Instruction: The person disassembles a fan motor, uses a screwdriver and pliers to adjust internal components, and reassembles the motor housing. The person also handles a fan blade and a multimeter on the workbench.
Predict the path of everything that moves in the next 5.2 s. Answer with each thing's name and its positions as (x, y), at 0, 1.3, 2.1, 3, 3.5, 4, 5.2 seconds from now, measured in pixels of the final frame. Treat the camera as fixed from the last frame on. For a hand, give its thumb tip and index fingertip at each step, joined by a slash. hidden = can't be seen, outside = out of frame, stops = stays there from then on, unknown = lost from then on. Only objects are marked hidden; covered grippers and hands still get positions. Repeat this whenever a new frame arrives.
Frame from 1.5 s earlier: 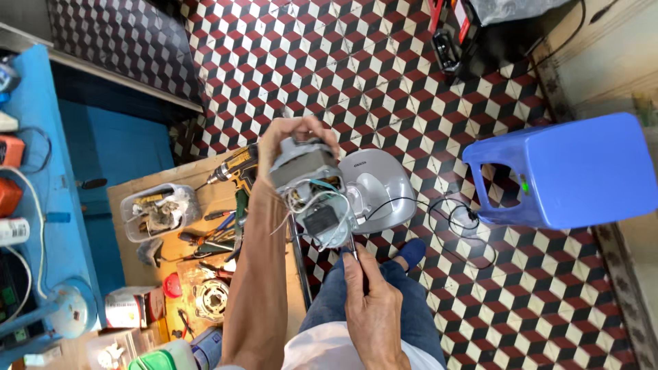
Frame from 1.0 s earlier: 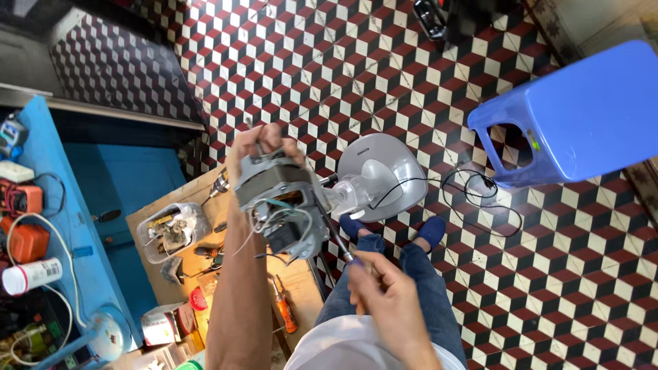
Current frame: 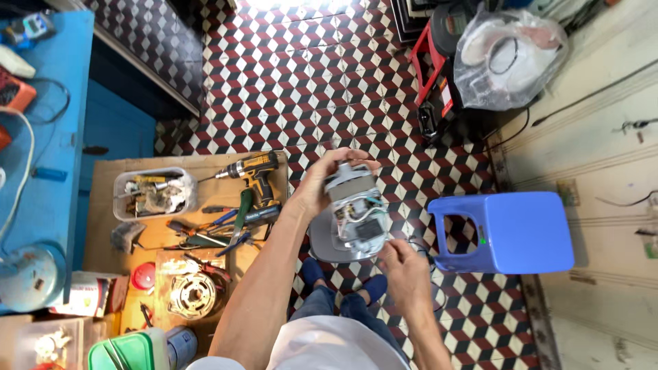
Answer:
grey fan motor on stand: (357, 209) (396, 193) (338, 197) (341, 198) (333, 190) (333, 190) (381, 181)
purple-handled screwdriver: hidden (378, 277) (502, 331) (478, 314) (388, 321) hidden (196, 301)
left hand: (343, 148)/(364, 156) (358, 240)/(364, 228) (345, 219)/(320, 216) (326, 221)/(310, 217) (356, 307)/(370, 301) (258, 286)/(246, 277) (268, 302)/(252, 287)
right hand: (384, 244)/(381, 248) (415, 240)/(417, 241) (461, 317)/(448, 320) (449, 309)/(438, 312) (372, 317)/(364, 280) (364, 275)/(362, 259) (378, 169)/(410, 152)

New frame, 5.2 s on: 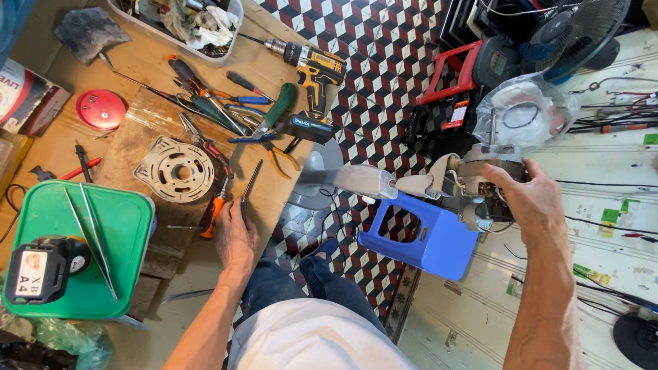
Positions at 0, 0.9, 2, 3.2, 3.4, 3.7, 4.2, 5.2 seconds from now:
grey fan motor on stand: (493, 183) (494, 185) (490, 188) (456, 177) stops
red and black pliers: (208, 147) (208, 147) (208, 147) (208, 147) (208, 147) (205, 136) (258, 182) (323, 230)
round metal motor end cover: (179, 171) (179, 171) (179, 171) (179, 171) (179, 171) (179, 171) (179, 171) (181, 153)
left hand: (249, 219)/(238, 197) (246, 227)/(239, 203) (246, 225)/(237, 202) (206, 167)/(218, 169) (216, 153)/(223, 159) (222, 138)/(232, 145) (275, 221)/(277, 216) (175, 169)/(178, 173)
right hand: (488, 171)/(504, 169) (492, 178)/(504, 173) (482, 178)/(499, 172) (430, 190)/(444, 178) (433, 208)/(445, 192) (367, 255)/(378, 228) (280, 186)/(286, 159) (312, 222)/(310, 233)

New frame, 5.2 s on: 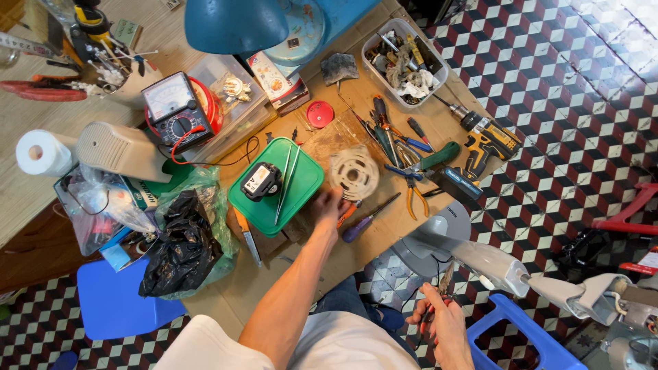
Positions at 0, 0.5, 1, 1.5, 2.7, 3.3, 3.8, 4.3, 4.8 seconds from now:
red and black pliers: (440, 298) (458, 345) (471, 355) (400, 258) hidden (118, 210) (126, 239) (152, 234) (148, 242)
round metal motor end cover: (354, 175) (408, 277) (449, 285) (330, 261) (117, 285) outside outside outside outside
beige plastic motor housing: (121, 151) (121, 151) (121, 151) (121, 151) (121, 124) (113, 175) (130, 200) (157, 196) (162, 209)
left hand: (341, 184)/(341, 188) (377, 273)/(377, 273) (414, 272)/(413, 272) (315, 268)/(320, 260) (152, 306)/(165, 296) (22, 311)/(49, 295) (9, 302)/(48, 290) (18, 242)/(56, 247) (38, 256)/(15, 248)
right hand: (428, 286)/(420, 295) (424, 333)/(421, 339) (439, 339)/(437, 341) (388, 249)/(389, 250) (119, 146)/(120, 87) (143, 152)/(148, 169) (154, 173)/(145, 196) (173, 170)/(164, 195) (171, 178)/(158, 195)

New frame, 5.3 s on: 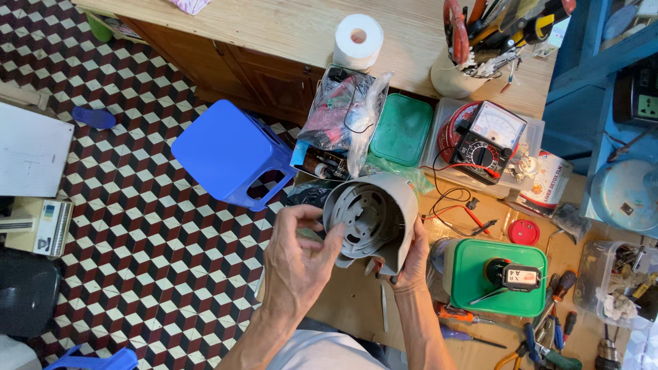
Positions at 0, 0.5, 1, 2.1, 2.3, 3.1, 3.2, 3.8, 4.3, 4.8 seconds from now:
red and black pliers: (382, 270) (389, 275) (404, 281) (398, 344) (417, 352) (499, 316) stops
round metal motor end cover: (360, 218) (357, 225) (375, 248) (325, 254) (323, 259) hidden hidden hidden (335, 326) (341, 324)
beige plastic motor housing: (372, 220) (394, 226) (387, 244) (352, 259) (355, 263) (325, 303) (321, 306) (374, 334) (387, 351) (367, 338)
left hand: (342, 229)/(321, 209) (336, 234)/(324, 230) (363, 254)/(353, 243) (312, 233)/(313, 226) (317, 237)/(319, 227) (299, 289)/(302, 266) (299, 291)/(303, 270) (312, 294)/(313, 271) (337, 304)/(331, 290) (323, 297)/(323, 283)
right hand: (417, 217)/(394, 204) (428, 230)/(402, 221) (418, 238)/(391, 230) (395, 308)/(374, 328) (404, 336)/(401, 337) (444, 366)/(433, 335) outside/(439, 328) outside/(437, 347) (429, 349)/(402, 325) (424, 287)/(387, 270)

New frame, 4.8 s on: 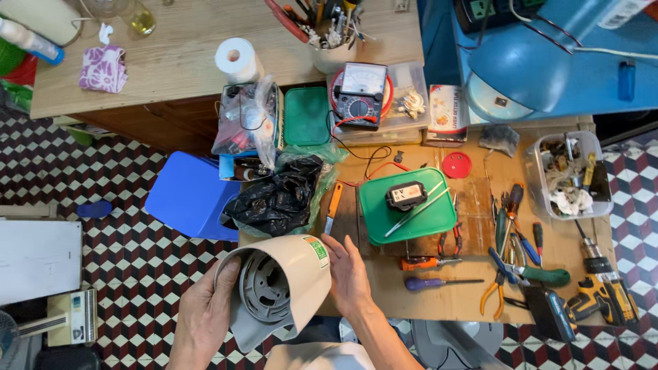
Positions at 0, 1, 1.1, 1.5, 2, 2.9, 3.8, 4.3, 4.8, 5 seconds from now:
round metal motor end cover: (265, 287) (285, 211) (288, 210) (302, 215) (245, 189) (295, 236) (306, 123) hidden hidden hidden
beige plastic motor housing: (276, 286) (302, 213) (318, 216) (316, 225) (324, 225) (311, 240) (299, 116) (302, 111) stops
left hand: (233, 264)/(244, 257) (277, 216)/(254, 193) (278, 220)/(257, 201) (287, 222)/(277, 213) (210, 209)/(194, 199) (280, 248)/(268, 238) (273, 120)/(277, 139) unknown
right hand: (349, 237)/(318, 235) (335, 212)/(321, 202) (341, 212)/(326, 202) (353, 207)/(333, 199) (350, 203)/(332, 190) (351, 218)/(325, 214) (357, 285)/(350, 281) (385, 366)/(376, 351) outside outside

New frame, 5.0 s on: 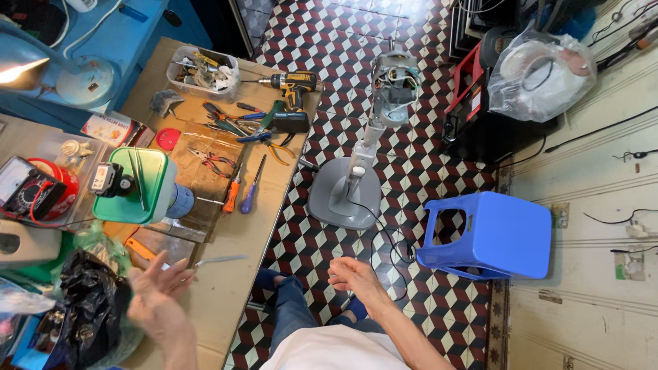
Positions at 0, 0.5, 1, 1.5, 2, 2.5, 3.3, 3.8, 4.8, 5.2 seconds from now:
plastic box with green lid: (135, 186) (135, 186) (135, 186) (135, 186) (125, 186) (136, 225) (159, 278) (156, 235) (190, 232) (189, 239)
small black device with white label: (110, 180) (110, 180) (110, 180) (110, 180) (101, 175) (209, 144) (194, 162) (185, 172) stops
blue tin can: (180, 201) (180, 201) (180, 201) (180, 201) (180, 201) (180, 201) (158, 194) (188, 147) (198, 135) (183, 128)
left hand: (130, 275)/(162, 257) (247, 277)/(253, 274) (239, 299)/(232, 292) (130, 234)/(145, 231) (115, 202)/(134, 202) (121, 253)/(139, 251) (159, 300)/(171, 294) (159, 253)/(164, 253) (191, 239)/(204, 242) (183, 254)/(194, 257)
right hand: (336, 265)/(330, 266) (382, 270)/(375, 272) (350, 261)/(345, 265) (238, 181)/(235, 191) (111, 180)/(73, 163) (199, 146)/(211, 137) (156, 182)/(153, 174) (197, 137)/(195, 135) (205, 124)/(208, 111) (176, 110)/(182, 103)

